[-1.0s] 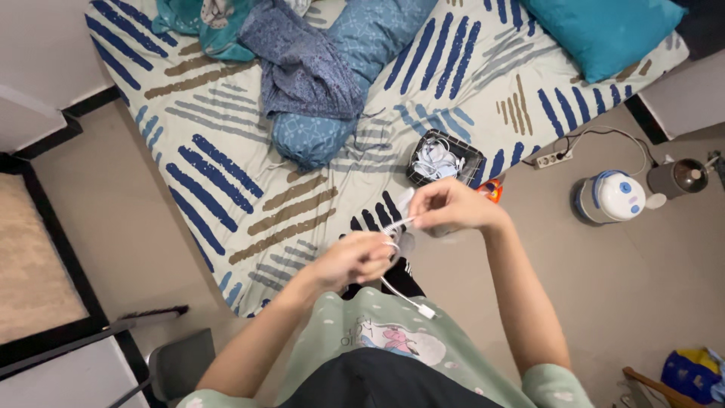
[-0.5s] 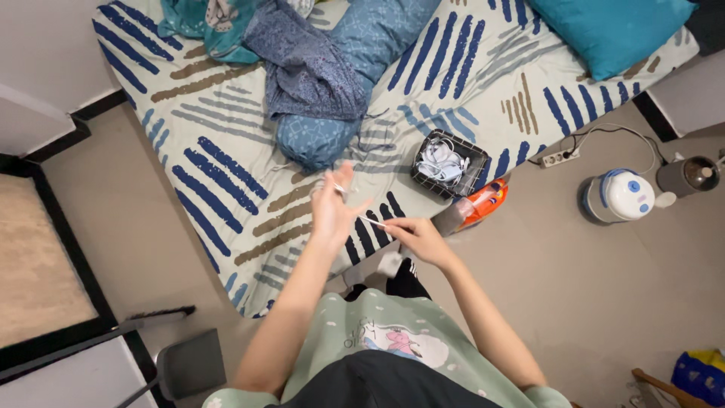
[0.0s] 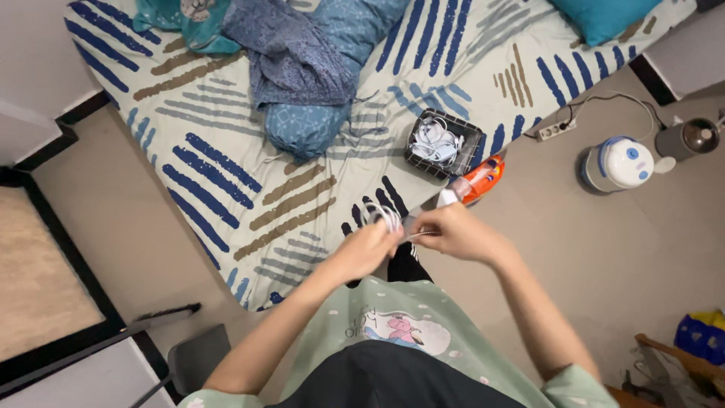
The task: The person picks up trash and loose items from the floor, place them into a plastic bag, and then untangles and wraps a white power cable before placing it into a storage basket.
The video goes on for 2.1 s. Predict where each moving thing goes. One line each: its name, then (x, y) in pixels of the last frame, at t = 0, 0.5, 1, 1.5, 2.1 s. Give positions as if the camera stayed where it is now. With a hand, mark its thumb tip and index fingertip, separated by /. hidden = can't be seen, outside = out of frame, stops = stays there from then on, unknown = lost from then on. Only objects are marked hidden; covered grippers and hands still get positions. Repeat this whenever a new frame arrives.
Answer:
white power cable with charger: (387, 219) (382, 193) (408, 203) (446, 162) (429, 151)
left hand: (398, 232)/(389, 244) (350, 171)/(361, 187) (424, 213)/(411, 215) (456, 149)/(441, 161) (413, 140)/(424, 152)
right hand: (415, 241)/(411, 235) (410, 217)/(399, 213) (428, 235)/(420, 225) (459, 157)/(454, 148) (437, 164)/(445, 133)

